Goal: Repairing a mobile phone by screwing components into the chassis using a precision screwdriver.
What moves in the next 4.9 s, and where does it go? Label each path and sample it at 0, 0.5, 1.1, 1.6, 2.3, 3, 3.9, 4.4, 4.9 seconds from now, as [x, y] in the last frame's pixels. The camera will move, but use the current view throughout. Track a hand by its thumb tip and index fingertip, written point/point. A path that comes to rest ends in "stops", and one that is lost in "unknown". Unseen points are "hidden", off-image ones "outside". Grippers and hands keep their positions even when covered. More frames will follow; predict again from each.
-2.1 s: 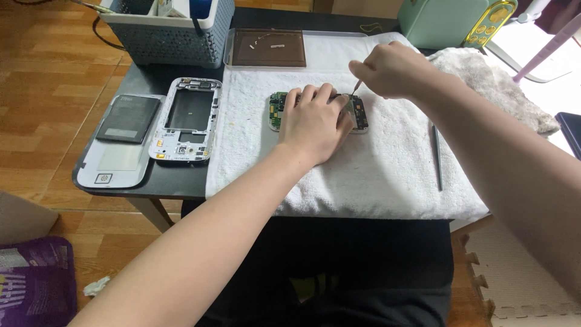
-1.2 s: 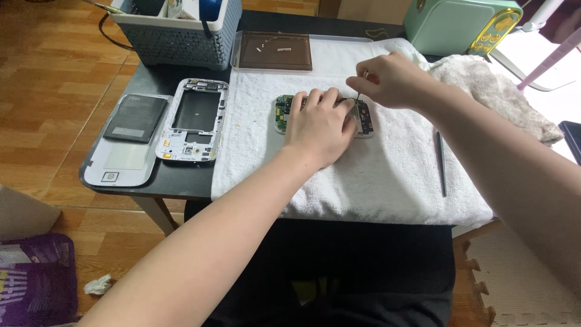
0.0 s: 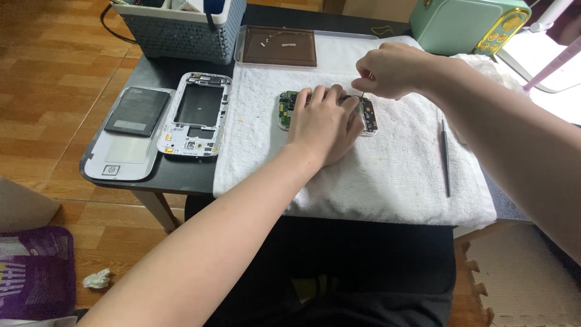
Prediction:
precision screwdriver: [366, 86] [378, 78] hidden hidden [401, 110] [416, 101] [379, 115] [381, 112] [383, 98]
left hand: [360, 115]/[355, 102] [358, 114]/[347, 102] [377, 131]/[352, 83] [374, 131]/[366, 68] [301, 73]/[308, 81] [248, 66]/[262, 45] [251, 79]/[257, 41] [249, 71]/[257, 42] [296, 66]/[301, 65]
right hand: [355, 83]/[377, 87] [368, 68]/[383, 86] [388, 112]/[381, 104] [386, 100]/[384, 102] [391, 106]/[380, 108] [400, 100]/[409, 109] [366, 111]/[364, 111] [368, 113]/[365, 111] [369, 94]/[365, 97]

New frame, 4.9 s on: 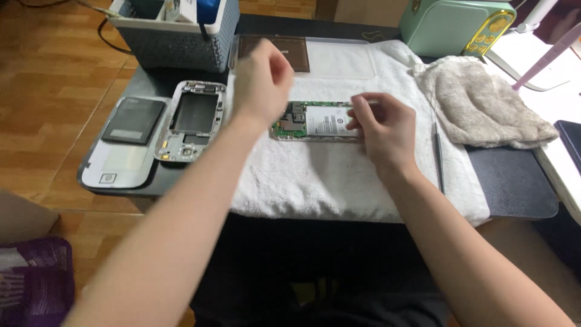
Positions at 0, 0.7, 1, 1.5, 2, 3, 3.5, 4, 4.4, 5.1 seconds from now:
precision screwdriver: [369, 102] [327, 115] [324, 120] [322, 119] [322, 119] [325, 122] [322, 121] [325, 121] [349, 99] [344, 81]
left hand: [283, 73]/[288, 72] [303, 123]/[299, 124] [300, 126]/[297, 127] [301, 126]/[298, 126] [301, 126]/[298, 125] [301, 130]/[301, 129] [300, 124]/[295, 126] [304, 128]/[296, 114] [247, 102]/[271, 102] [275, 111]/[287, 126]
right hand: [354, 97]/[351, 101] [326, 104]/[319, 120] [322, 105]/[316, 127] [320, 107]/[315, 127] [321, 107]/[317, 125] [320, 111]/[321, 126] [316, 111]/[318, 128] [324, 110]/[324, 124] [340, 94]/[344, 106] [336, 78]/[339, 86]

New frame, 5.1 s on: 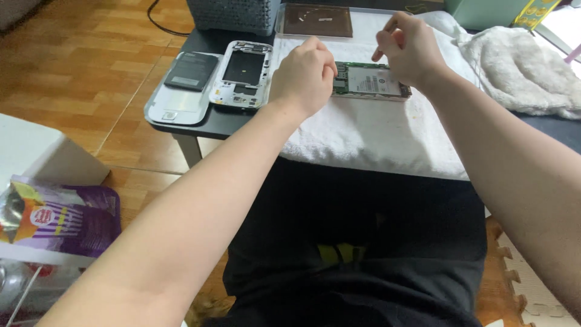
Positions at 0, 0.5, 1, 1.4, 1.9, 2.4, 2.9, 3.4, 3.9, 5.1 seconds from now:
precision screwdriver: [390, 38] [380, 40] [377, 42] [380, 40] [379, 41] [379, 40] [388, 38] [392, 39] [390, 41] [384, 36]
phone chassis with green circuit board: [365, 81] [369, 68] [367, 70] [367, 72] [366, 74] stops
left hand: [321, 64]/[331, 81] [343, 63]/[350, 68] [344, 67]/[348, 70] [345, 67]/[348, 70] [347, 67]/[349, 68] [347, 66]/[350, 67] [362, 66]/[357, 56] [378, 61]/[370, 68] [368, 62]/[366, 69] [359, 44]/[357, 50]
right hand: [382, 36]/[385, 44] [375, 41]/[378, 47] [372, 43]/[372, 50] [375, 42]/[375, 50] [372, 41]/[374, 48] [373, 39]/[375, 49] [383, 30]/[386, 42] [384, 36]/[388, 48] [382, 37]/[386, 50] [383, 21]/[383, 39]

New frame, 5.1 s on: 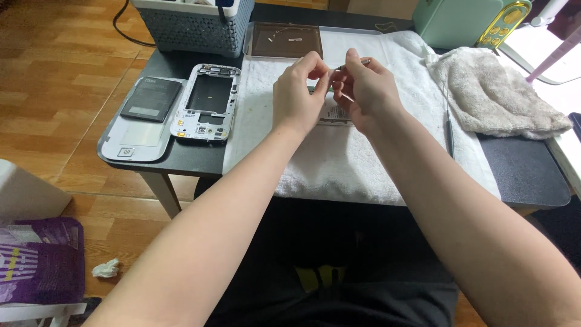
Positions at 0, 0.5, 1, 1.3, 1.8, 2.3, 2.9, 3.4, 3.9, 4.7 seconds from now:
precision screwdriver: [351, 65] [351, 62] [375, 51] [358, 65] [350, 66] [348, 67] [349, 66] [353, 61] [350, 61] [349, 64]
left hand: [326, 74]/[324, 81] [339, 73]/[324, 75] [330, 86]/[334, 84] [332, 94]/[333, 95] [331, 95]/[332, 94] [333, 94]/[332, 92] [334, 89]/[331, 91] [334, 80]/[329, 88] [333, 78]/[327, 87] [326, 96]/[335, 95]
right hand: [350, 50]/[350, 69] [350, 48]/[356, 65] [366, 44]/[374, 59] [349, 63]/[357, 73] [340, 65]/[348, 76] [337, 66]/[346, 77] [337, 60]/[345, 76] [342, 51]/[347, 72] [339, 58]/[342, 71] [341, 67]/[346, 75]

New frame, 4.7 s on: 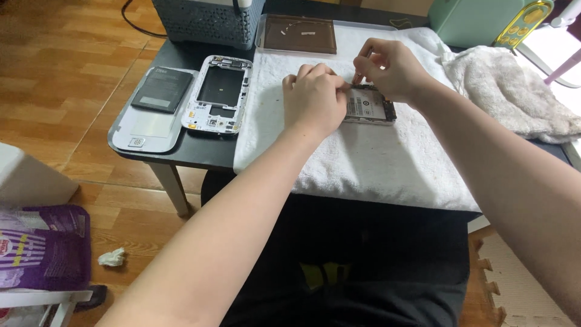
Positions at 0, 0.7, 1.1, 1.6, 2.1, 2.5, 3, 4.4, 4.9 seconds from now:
precision screwdriver: [365, 60] [362, 62] [361, 63] [360, 65] [362, 64] [361, 65] [362, 65] [393, 77] [410, 73]
left hand: [339, 91]/[348, 91] [339, 91]/[347, 93] [341, 92]/[347, 93] [337, 93]/[347, 92] [336, 93]/[345, 92] [343, 91]/[346, 92] [338, 92]/[347, 92] [353, 89]/[350, 92] [363, 75]/[360, 75]
right hand: [357, 62]/[361, 71] [353, 66]/[356, 72] [352, 67]/[354, 72] [352, 69]/[355, 73] [356, 66]/[357, 73] [352, 67]/[355, 73] [350, 66]/[358, 76] [381, 74]/[391, 83] [402, 68]/[405, 77]

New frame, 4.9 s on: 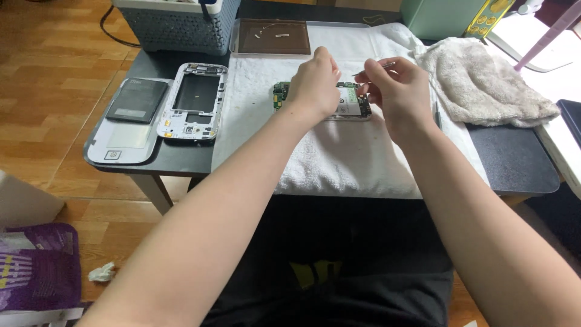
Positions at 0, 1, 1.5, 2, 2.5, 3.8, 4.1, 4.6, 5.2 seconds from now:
precision screwdriver: [375, 69] [364, 66] [356, 62] [345, 61] [332, 63] stops
left hand: [334, 73]/[331, 74] [340, 73]/[337, 70] [331, 74]/[331, 67] [305, 77]/[315, 80] [306, 95]/[314, 90] [320, 101]/[320, 90] [321, 99]/[319, 93] [321, 100]/[319, 93] [319, 97]/[316, 87]
right hand: [367, 65]/[371, 73] [362, 55]/[359, 69] [351, 53]/[352, 65] [334, 59]/[338, 68] [325, 63]/[328, 70] [324, 64]/[329, 71] [325, 63]/[329, 71] [327, 62]/[330, 71] [323, 65]/[328, 75]

